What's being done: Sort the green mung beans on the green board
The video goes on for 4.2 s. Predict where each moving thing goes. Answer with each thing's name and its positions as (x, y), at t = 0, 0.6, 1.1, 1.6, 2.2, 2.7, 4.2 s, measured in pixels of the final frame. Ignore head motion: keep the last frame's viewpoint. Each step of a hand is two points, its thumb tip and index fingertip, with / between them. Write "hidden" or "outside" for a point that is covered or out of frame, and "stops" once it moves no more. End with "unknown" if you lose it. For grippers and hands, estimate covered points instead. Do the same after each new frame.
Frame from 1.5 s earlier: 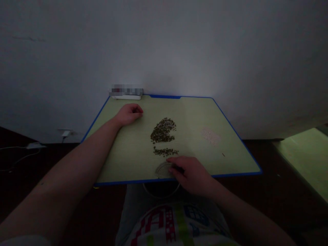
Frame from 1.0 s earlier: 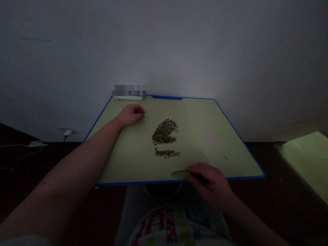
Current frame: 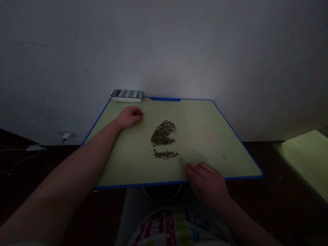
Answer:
small knife with dark handle: (183, 165) (182, 166) (179, 167) (178, 167) (181, 169) (181, 171) (182, 163)
left hand: (142, 118)/(142, 116) (141, 118)/(142, 116) (142, 118)/(142, 117) (142, 118)/(142, 116) (140, 115)/(140, 115) (135, 125)/(135, 123) (134, 124)/(134, 122)
right hand: (190, 175)/(184, 168) (188, 178)/(181, 173) (184, 179)/(177, 174) (181, 177)/(175, 172) (182, 177)/(178, 174) (184, 178)/(178, 174) (184, 173)/(178, 168)

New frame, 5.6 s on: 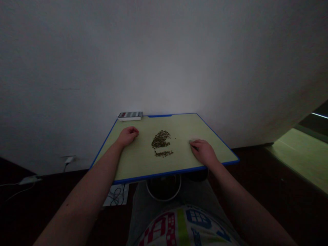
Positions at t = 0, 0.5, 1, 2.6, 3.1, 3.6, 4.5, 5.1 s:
small knife with dark handle: (192, 142) (181, 125) (189, 133) hidden hidden hidden (174, 137) (175, 141)
right hand: (192, 147)/(188, 144) (184, 129)/(181, 123) (193, 137)/(190, 131) unknown

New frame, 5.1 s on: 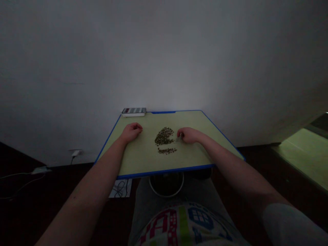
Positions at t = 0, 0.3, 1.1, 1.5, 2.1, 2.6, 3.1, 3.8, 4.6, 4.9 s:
small knife with dark handle: (179, 138) (179, 138) (180, 139) (182, 139) (186, 136) (188, 134) (174, 135) (174, 137) (174, 140) (176, 143)
right hand: (184, 139)/(178, 137) (184, 139)/(178, 136) (185, 141)/(180, 137) (187, 142)/(182, 138) (191, 140)/(186, 135) (193, 137)/(187, 133) (179, 134)/(172, 133) (180, 136)/(173, 136) (178, 139)/(170, 140) (181, 141)/(173, 142)

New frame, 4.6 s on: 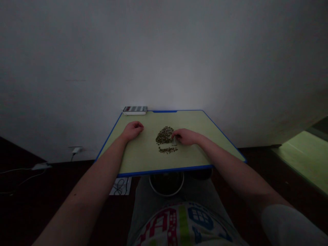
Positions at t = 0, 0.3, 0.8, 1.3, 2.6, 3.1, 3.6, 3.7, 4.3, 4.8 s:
small knife with dark handle: (175, 139) (177, 143) (181, 147) (179, 146) (182, 147) (182, 148) (183, 147) (182, 145) (186, 142) (181, 146)
right hand: (179, 139)/(171, 139) (182, 141)/(174, 142) (187, 147)/(178, 145) (184, 145)/(176, 144) (187, 147)/(180, 145) (187, 149)/(181, 145) (188, 148)/(182, 143) (188, 147)/(182, 142) (192, 142)/(185, 139) (186, 146)/(178, 144)

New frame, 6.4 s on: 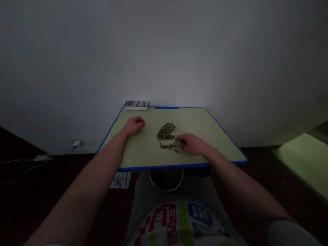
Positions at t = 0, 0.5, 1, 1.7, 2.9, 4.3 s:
small knife with dark handle: (179, 144) (177, 145) (173, 145) (173, 149) (173, 152) (162, 159)
small cluster of green mung beans: (176, 149) (176, 150) (173, 151) (173, 154) (172, 157) hidden
right hand: (183, 144)/(175, 142) (181, 144)/(173, 143) (176, 144)/(168, 143) (178, 147)/(168, 147) (177, 151)/(169, 149) (168, 159)/(158, 157)

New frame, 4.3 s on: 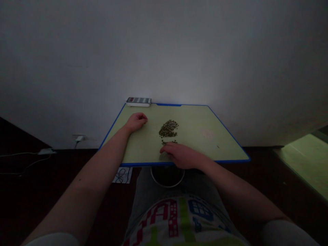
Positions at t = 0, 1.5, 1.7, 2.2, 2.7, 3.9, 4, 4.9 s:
small knife with dark handle: (165, 155) (188, 147) (189, 148) (178, 154) (172, 152) (178, 148) (177, 148) (180, 147)
right hand: (170, 156)/(160, 153) (194, 149)/(187, 142) (192, 150)/(189, 146) (184, 163)/(177, 158) (176, 160)/(171, 154) (180, 157)/(175, 152) (179, 157)/(175, 152) (183, 155)/(178, 149)

